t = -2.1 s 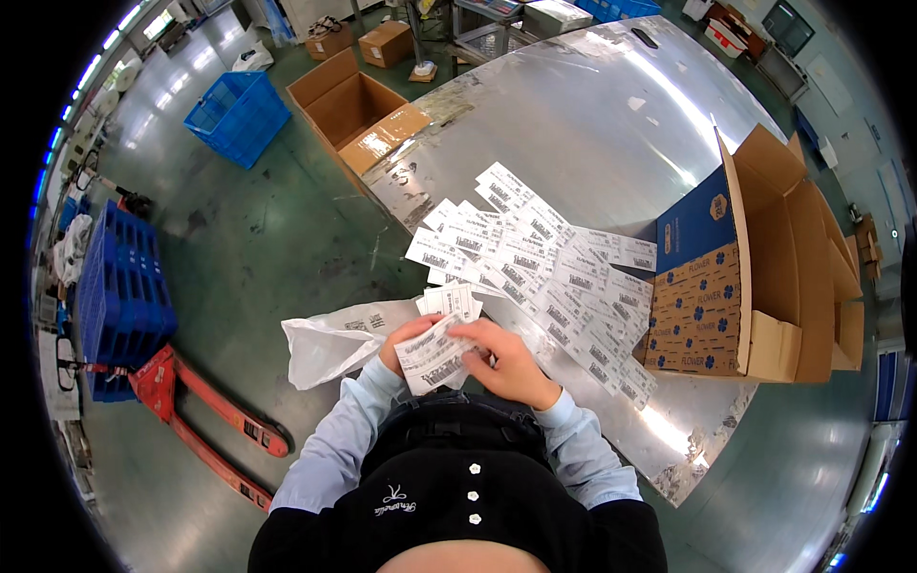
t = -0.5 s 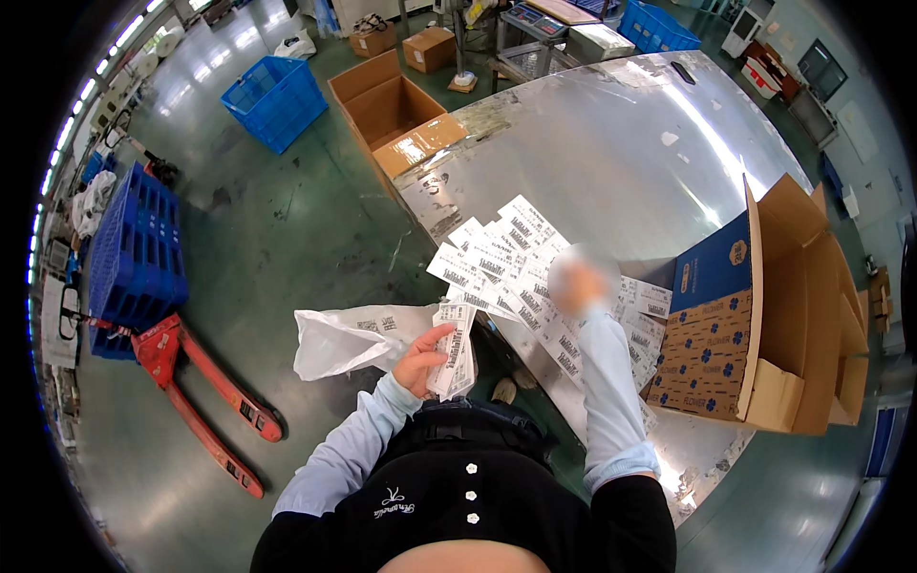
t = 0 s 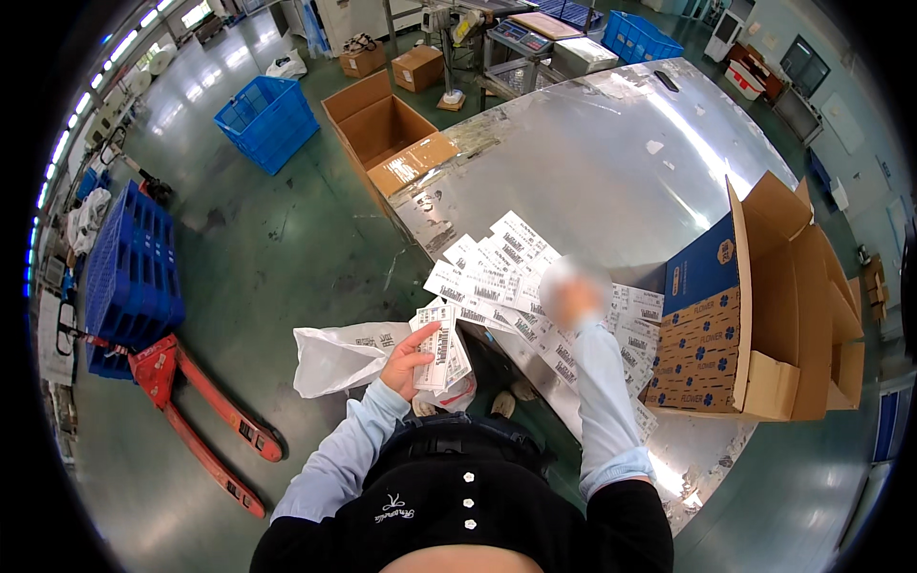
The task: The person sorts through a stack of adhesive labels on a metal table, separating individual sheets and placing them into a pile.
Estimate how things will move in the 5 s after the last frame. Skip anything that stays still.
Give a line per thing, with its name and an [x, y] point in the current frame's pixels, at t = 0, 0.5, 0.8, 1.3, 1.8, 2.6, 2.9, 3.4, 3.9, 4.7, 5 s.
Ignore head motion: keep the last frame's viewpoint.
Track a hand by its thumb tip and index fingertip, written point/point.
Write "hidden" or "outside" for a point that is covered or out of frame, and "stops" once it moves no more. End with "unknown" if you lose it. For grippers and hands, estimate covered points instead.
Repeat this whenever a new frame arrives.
stack of white barcode labels: [440, 348] [431, 342] [452, 348] [469, 352] [434, 362] [446, 382] [440, 371] [452, 339] [476, 351] [471, 391] [451, 382]
white barcode label strip: hidden [570, 296] [576, 278] [470, 389] hidden hidden hidden hidden hidden hidden hidden
white barcode label strip: hidden hidden hidden hidden [580, 287] [583, 296] [582, 275] [584, 270] [478, 394] [461, 390] hidden
left hand: [432, 358]/[438, 323] [422, 351]/[429, 319] [444, 341]/[456, 328] [445, 327]/[481, 341] [430, 370]/[408, 310] [438, 384]/[447, 357] [434, 366]/[437, 337] [450, 349]/[455, 338] [482, 378]/[488, 369] [470, 387]/[457, 325] [441, 368]/[460, 357]
right hand: [564, 295]/[566, 288] [573, 303]/[572, 290] [587, 296]/[587, 282] [483, 369]/[488, 357] [574, 310]/[589, 294] [584, 315]/[590, 296] [592, 285]/[594, 260] [616, 278]/[624, 277] [485, 370]/[495, 334] [496, 354]/[485, 350] [547, 337]/[568, 316]

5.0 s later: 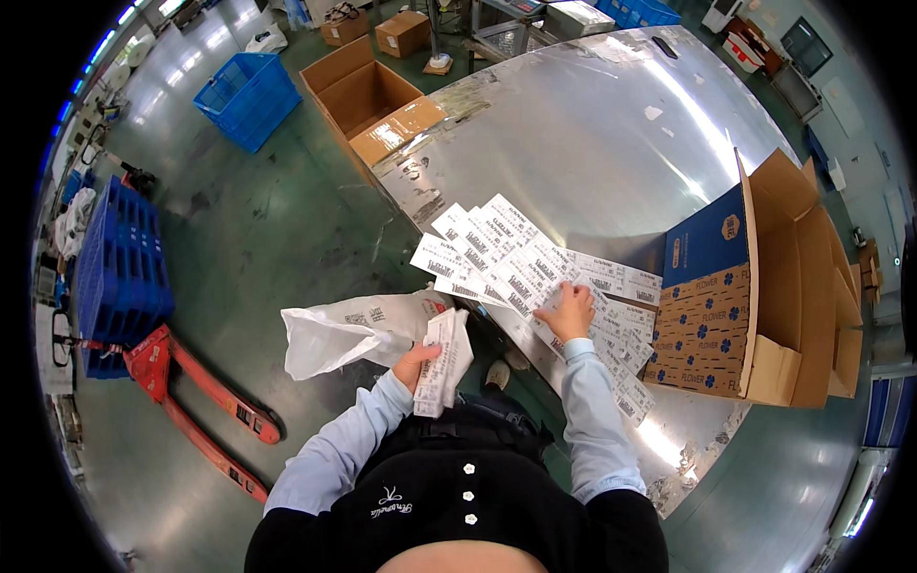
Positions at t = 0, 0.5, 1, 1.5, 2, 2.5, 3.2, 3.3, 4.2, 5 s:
stack of white barcode labels: [443, 362] [439, 352] [441, 344] [457, 361] [433, 344] [435, 341] [453, 349] [452, 349] [424, 339] [443, 335]
white barcode label strip: [566, 286] [554, 271] [550, 283] [451, 373] hidden hidden hidden hidden hidden hidden
white barcode label strip: hidden hidden hidden hidden [541, 287] [543, 265] [450, 346] [447, 346] hidden hidden
white barcode label strip: hidden hidden hidden hidden hidden hidden hidden hidden [524, 286] [444, 373]
left hand: [432, 349]/[452, 336] [424, 340]/[448, 331] [427, 327]/[447, 320] [442, 339]/[466, 336] [425, 335]/[440, 327] [426, 329]/[443, 324] [427, 318]/[458, 318] [432, 324]/[457, 321] [413, 333]/[423, 318] [425, 317]/[458, 319]
right hand: [541, 310]/[562, 288] [551, 292]/[559, 264] [560, 285]/[566, 274] [467, 339]/[471, 333] [526, 307]/[541, 286] [548, 286]/[555, 235] [464, 334]/[466, 330] [461, 333]/[463, 326] [526, 291]/[531, 268] [455, 359]/[459, 349]

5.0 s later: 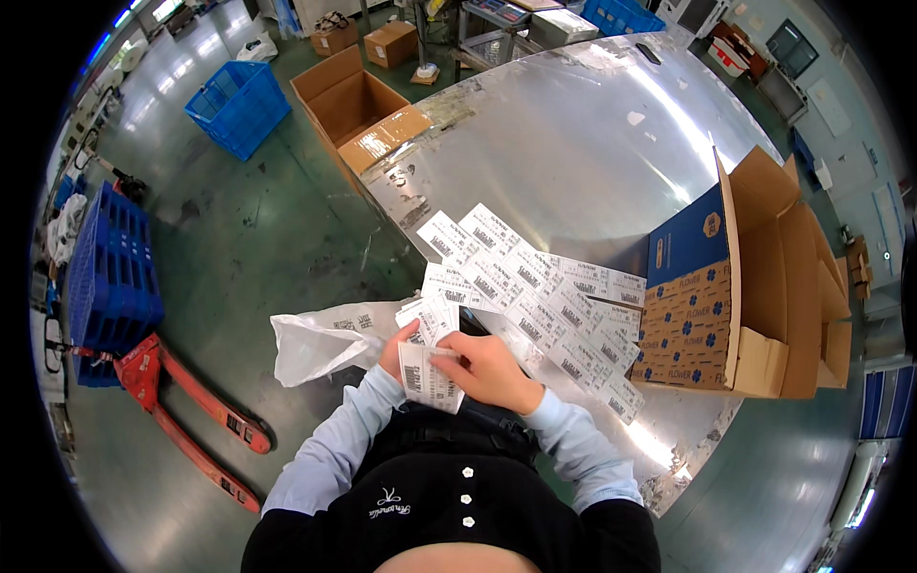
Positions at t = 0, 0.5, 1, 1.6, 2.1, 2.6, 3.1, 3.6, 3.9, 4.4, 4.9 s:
stack of white barcode labels: [430, 337] [418, 352] [417, 347] [483, 344] [484, 342] [489, 348] [479, 340] [458, 297] [454, 293] [447, 329] [416, 299]
white barcode label strip: hidden [527, 302] [543, 300] [596, 251] [489, 381] [483, 376] [474, 364] [474, 328] [470, 330] [474, 354] [447, 321]
white barcode label strip: hidden hidden hidden hidden [547, 312] [548, 318] [551, 313] [572, 261] stops
left hand: [411, 319]/[444, 321] [415, 350]/[424, 333] [412, 345]/[422, 330] [475, 340]/[480, 330] [484, 343]/[496, 342] [484, 348]/[493, 337] [467, 333]/[481, 325] [459, 299]/[471, 285] [436, 284]/[463, 277] [438, 329]/[449, 316] [399, 293]/[416, 283]
right hand: [441, 357]/[445, 347] [512, 309]/[526, 287] [540, 275]/[553, 241] [601, 237]/[610, 222] [512, 348]/[516, 343] [530, 329]/[538, 331] [584, 300]/[577, 313] [495, 335]/[497, 304] [488, 356]/[489, 336] [476, 293]/[481, 276] [471, 324]/[475, 316]

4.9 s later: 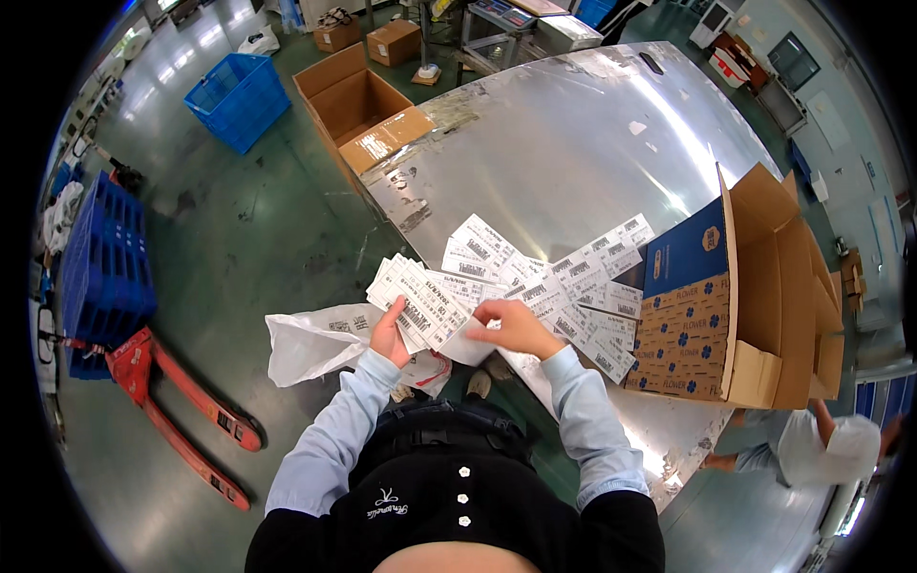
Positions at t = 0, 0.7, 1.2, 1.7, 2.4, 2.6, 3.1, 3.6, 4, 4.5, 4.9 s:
stack of white barcode labels: [415, 304] [448, 339] [418, 332] [429, 341] [427, 322] [420, 324] [452, 344] [426, 356] [426, 348] [443, 341] [447, 322]
white barcode label strip: [569, 274] [569, 274] [569, 274] [569, 274] [569, 274] [569, 274] [569, 274] [570, 271] [571, 275] [569, 276] [545, 277]
white barcode label strip: hidden hidden [516, 305] [517, 291] [485, 334] [507, 299] [457, 360] hidden hidden hidden hidden
left hand: [399, 297]/[416, 287] [418, 313]/[451, 312] [426, 333]/[434, 319] [429, 338]/[440, 325] [415, 304]/[438, 304] [414, 309]/[435, 307] [442, 325]/[468, 334] [419, 345]/[441, 339] [420, 336]/[440, 330] [440, 332]/[459, 329] [443, 311]/[460, 305]
right hand: [472, 331]/[476, 322] [472, 332]/[470, 327] [519, 311]/[511, 292] [521, 302]/[533, 281] [503, 365]/[487, 335] [531, 323]/[531, 317] [481, 331]/[486, 327] [530, 300]/[521, 279] [533, 305]/[528, 291] [519, 298]/[514, 288] [480, 277]/[484, 274]

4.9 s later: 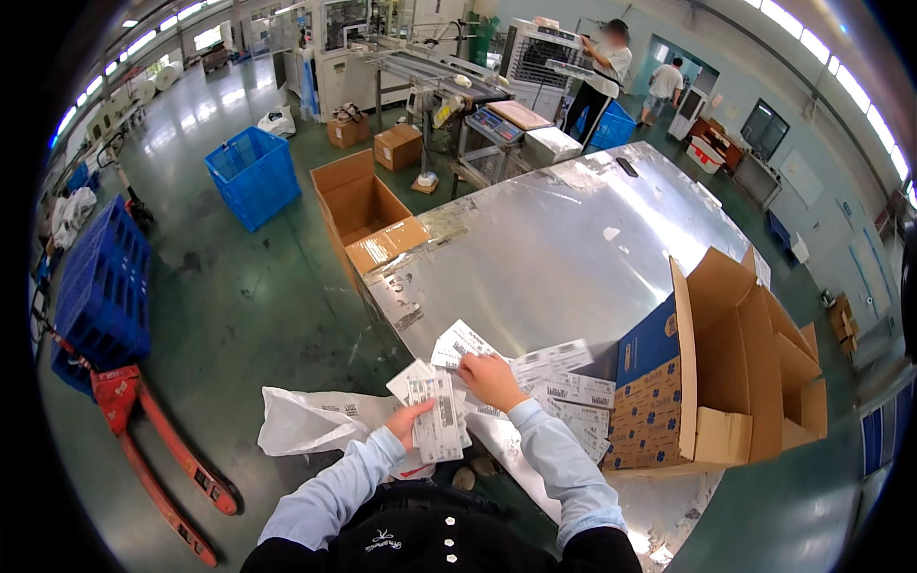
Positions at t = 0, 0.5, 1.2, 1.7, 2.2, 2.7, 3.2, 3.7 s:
stack of white barcode labels: [433, 410] [397, 389] [398, 399] [418, 417] [456, 433] [456, 442] [442, 427] [430, 427]
white barcode label strip: [519, 371] [456, 399] [453, 408] [477, 386] [460, 402] [445, 407] [438, 416] hidden
left hand: [429, 400]/[444, 396] [391, 371]/[411, 369] [390, 383]/[409, 383] [414, 405]/[429, 407] [448, 410]/[459, 408] [443, 410]/[459, 409] [447, 425]/[450, 412] [429, 423]/[436, 414]
right hand: [463, 371]/[467, 369] [474, 417]/[464, 379] [480, 441]/[470, 422] [499, 383]/[502, 372] [455, 423]/[471, 386] [461, 423]/[456, 410] [462, 407]/[462, 406] [513, 403]/[526, 390]

